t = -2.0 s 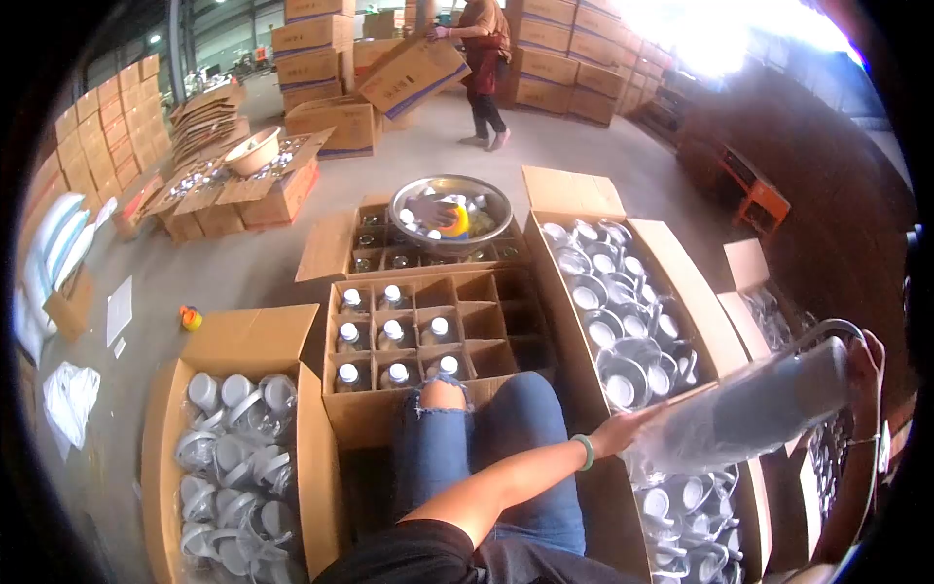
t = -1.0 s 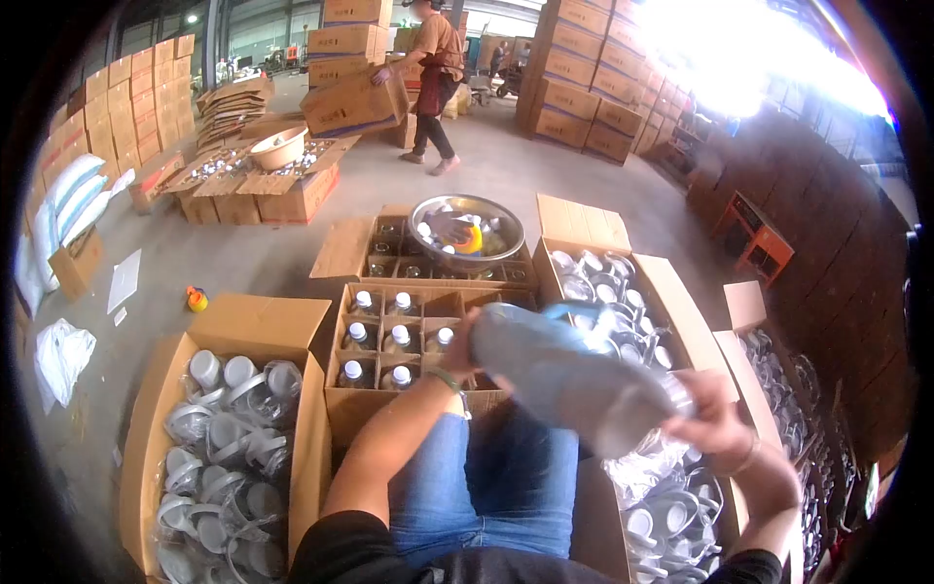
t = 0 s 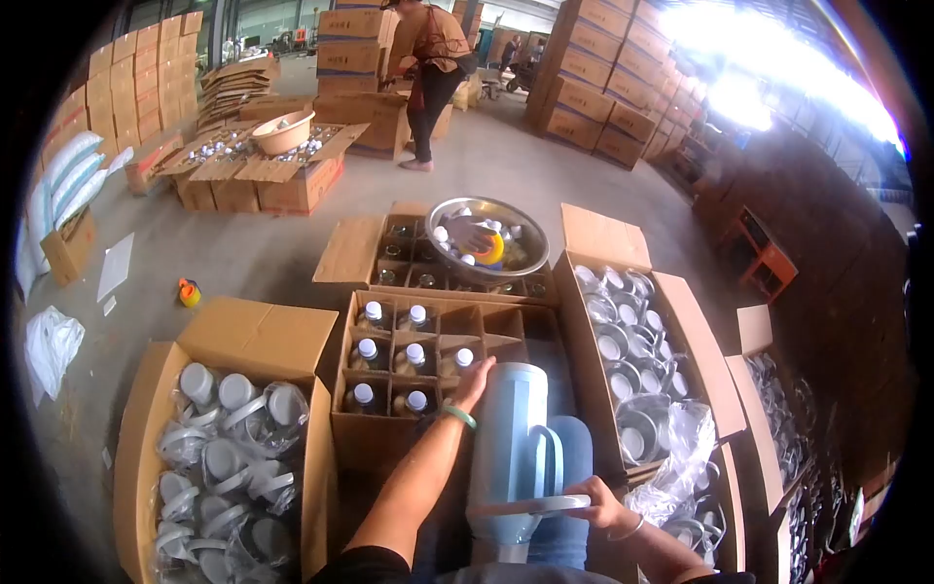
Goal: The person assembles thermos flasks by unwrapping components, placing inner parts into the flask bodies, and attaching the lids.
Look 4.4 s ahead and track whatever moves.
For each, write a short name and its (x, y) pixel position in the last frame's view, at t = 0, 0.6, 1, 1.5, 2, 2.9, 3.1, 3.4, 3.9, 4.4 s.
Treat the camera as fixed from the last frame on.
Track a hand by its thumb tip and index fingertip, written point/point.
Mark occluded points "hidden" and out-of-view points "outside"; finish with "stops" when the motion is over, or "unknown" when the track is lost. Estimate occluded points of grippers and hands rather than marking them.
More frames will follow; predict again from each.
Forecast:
light blue thermos body: (511, 456) (507, 453) (507, 454) (507, 453) (512, 459) (500, 449) (492, 453) (472, 453) (514, 469) (581, 493)
clear plastic bag: (676, 467) (676, 467) (676, 467) (676, 467) (568, 343) (524, 338) (563, 364) (570, 432) (608, 420) (589, 423)
grey threaded thermos base cap: (518, 369) (514, 369) (514, 369) (514, 369) (520, 371) (512, 376) (506, 375) (489, 362) (541, 374) (581, 393)
left hand: (490, 356)/(494, 363) (487, 358)/(493, 363) (486, 357)/(492, 362) (487, 358)/(491, 361) (486, 357)/(498, 367) (475, 360)/(488, 367) (468, 357)/(481, 362) (456, 347)/(473, 356) (524, 357)/(531, 373) (555, 349)/(549, 360)
right hand: (565, 515)/(560, 508) (559, 497)/(553, 490) (559, 498)/(551, 488) (559, 497)/(552, 487) (614, 391)/(610, 370) (578, 372)/(579, 372) (609, 416)/(611, 397) (554, 507)/(547, 497) (632, 477)/(636, 469) (634, 411)/(631, 390)

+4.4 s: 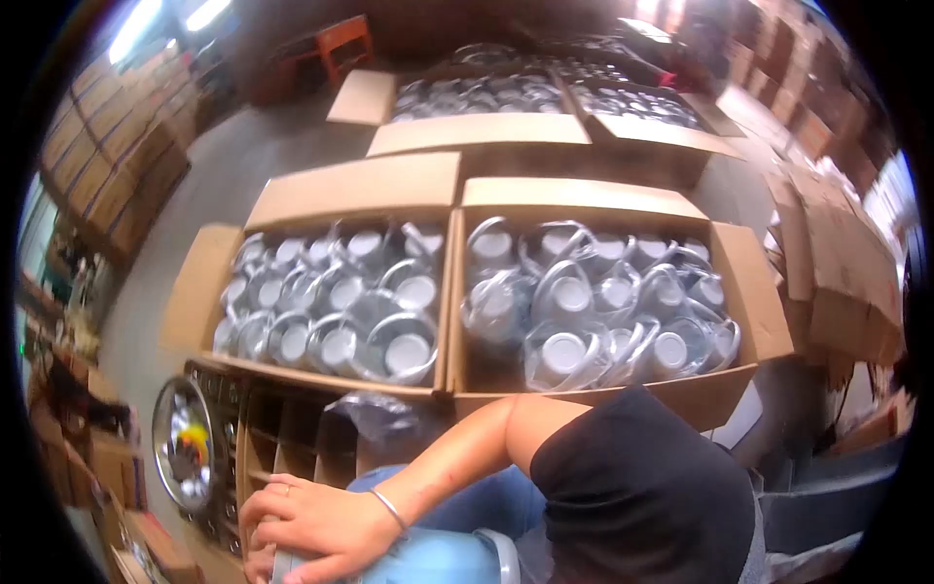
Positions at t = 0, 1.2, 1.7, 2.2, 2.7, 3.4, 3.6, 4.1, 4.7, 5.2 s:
light blue thermos body: (416, 559) (381, 555) outside outside outside outside outside (379, 531) outside (405, 578)
grey threaded thermos base cap: (287, 562) (266, 570) hidden hidden hidden hidden hidden (257, 536) outside outside
left hand: (248, 554)/(266, 531) outside unknown
right hand: (294, 574)/(274, 538) outside/(236, 543) (490, 542)/(435, 547) outside/(347, 568) outside/(356, 563) (399, 551)/(368, 533) outside (375, 534)/(353, 529) (383, 563)/(326, 548) outside

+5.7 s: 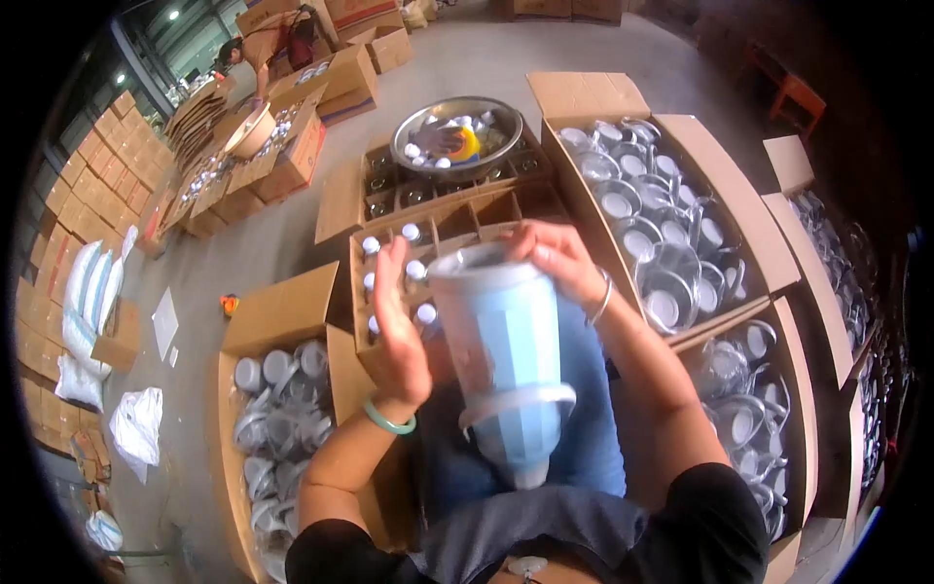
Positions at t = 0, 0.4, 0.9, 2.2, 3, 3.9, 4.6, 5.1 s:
light blue thermos body: (504, 358) (501, 358) (502, 348) (502, 348) (502, 348) (510, 362) (509, 380) (495, 395)
grey threaded thermos base cap: (486, 264) (472, 232) (481, 216) (523, 232) hidden (533, 233) stops
silvered glass thermos liner: (412, 237) (412, 237) (412, 237) (404, 229) (497, 96) (487, 292) (504, 322) (489, 347)
left hand: (436, 337)/(397, 250) (426, 240)/(465, 242) (411, 275)/(445, 210) (420, 229)/(404, 213) (357, 180)/(415, 163) (466, 327)/(429, 231) (498, 275)/(508, 245) (436, 373)/(439, 375)
right hand: (531, 253)/(516, 266) (510, 242)/(479, 218) (541, 191)/(498, 175) (537, 213)/(542, 200) (568, 75)/(519, 80) (527, 304)/(493, 291) (532, 306)/(528, 313) (539, 318)/(530, 328)

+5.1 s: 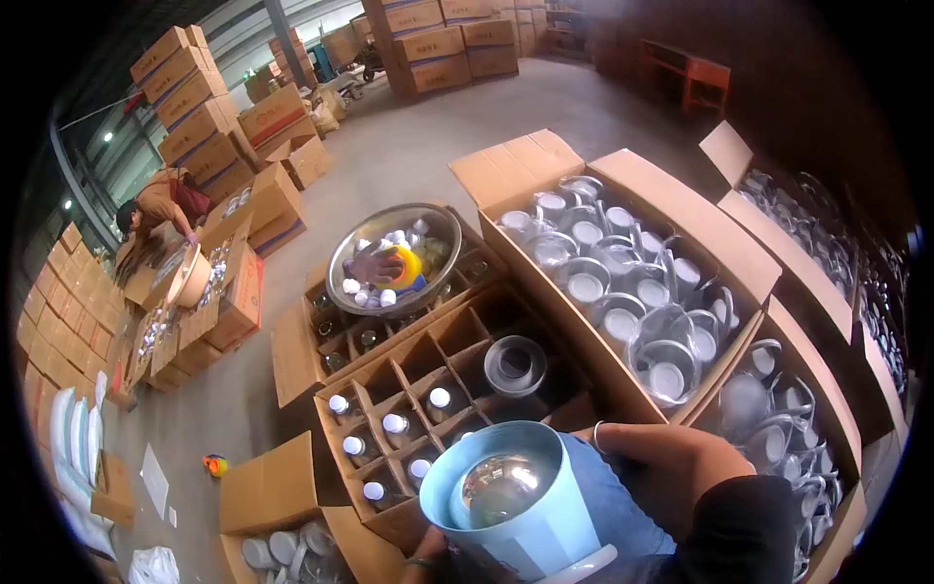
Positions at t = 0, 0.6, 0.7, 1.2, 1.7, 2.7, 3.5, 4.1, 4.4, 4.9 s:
light blue thermos body: (518, 518) (508, 523) (504, 526) (497, 511) (525, 520) stops
grey threaded thermos base cap: (515, 365) (515, 365) (515, 362) (503, 352) (483, 367) (436, 376) (407, 355) (418, 394) (385, 403) outside
silvered glass thermos liner: (499, 489) (483, 496) (480, 498) (462, 479) (497, 479) (497, 479) (497, 479) (497, 479) (497, 479) hidden
left hand: (450, 518)/(454, 519) (395, 466)/(395, 462) (386, 459)/(385, 454) (392, 438)/(389, 429) (415, 389)/(413, 372) (408, 394)/(384, 373) (381, 415)/(365, 365) (335, 412)/(384, 360) (416, 459)/(372, 368) outside
right hand: (542, 445)/(536, 453) (475, 320)/(463, 297) (514, 399)/(492, 369) (508, 367)/(507, 361) (477, 406)/(465, 332) (460, 411)/(440, 369) (498, 290)/(487, 263) (497, 418)/(462, 329) (442, 417)/(402, 316) outside

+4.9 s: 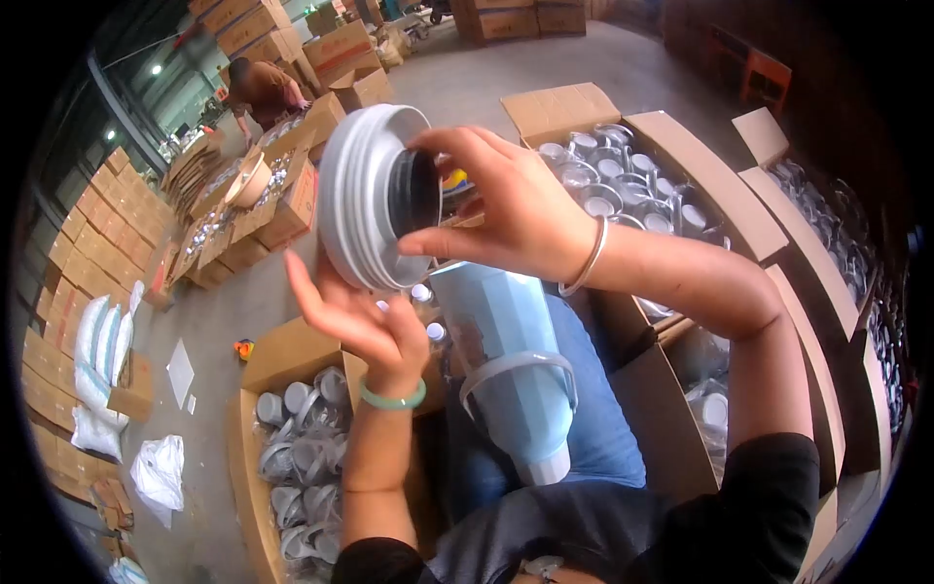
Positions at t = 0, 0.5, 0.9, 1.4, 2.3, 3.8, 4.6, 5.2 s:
grey threaded thermos base cap: (379, 199) (419, 445) (456, 452) (470, 443) (492, 433) (532, 428) (455, 370) (469, 240)
left hand: (416, 294)/(297, 253) (495, 507)/(336, 455) (533, 498)/(371, 471) (369, 409)/(451, 359) (406, 409)/(503, 368) (451, 401)/(462, 328) (347, 342)/(448, 302) (409, 235)/(440, 230)
right hand: (421, 240)/(419, 148) (444, 456)/(439, 401) (441, 428)/(438, 393) (504, 489)/(451, 456) (526, 456)/(479, 351) (517, 454)/(497, 386) (488, 360)/(451, 321) (491, 225)/(473, 224)

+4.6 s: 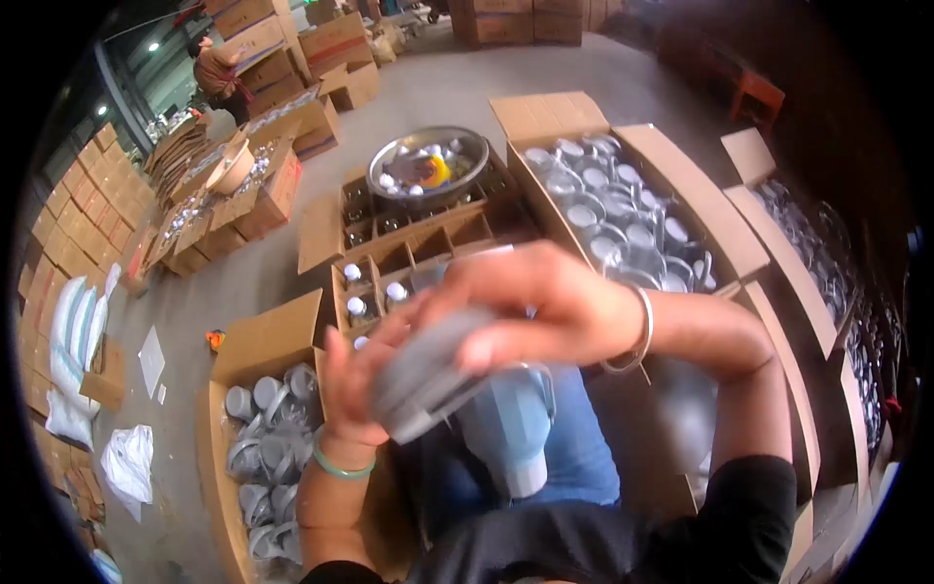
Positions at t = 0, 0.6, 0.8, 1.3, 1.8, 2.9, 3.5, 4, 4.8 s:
light blue thermos body: (504, 406) (481, 350) (484, 351) (490, 348) (486, 347) (482, 368) (500, 352) (534, 353) (499, 332)
grey threaded thermos base cap: (435, 372) (452, 238) (456, 242) (464, 249) (445, 249) (450, 253) (449, 246) (465, 258) (412, 256)
left hand: (321, 336)/(429, 300) (390, 229)/(422, 227) (398, 244)/(433, 245) (419, 237)/(451, 238) (427, 234)/(466, 228) (405, 230)/(463, 232) (405, 287)/(457, 263) (481, 311)/(454, 274) (391, 309)/(411, 282)
right hand: (474, 363)/(435, 319) (476, 224)/(458, 222) (485, 235)/(469, 237) (486, 215)/(454, 238) (452, 252)/(451, 213) (440, 257)/(426, 237) (470, 247)/(447, 245) (460, 257)/(467, 254) (423, 254)/(422, 235)

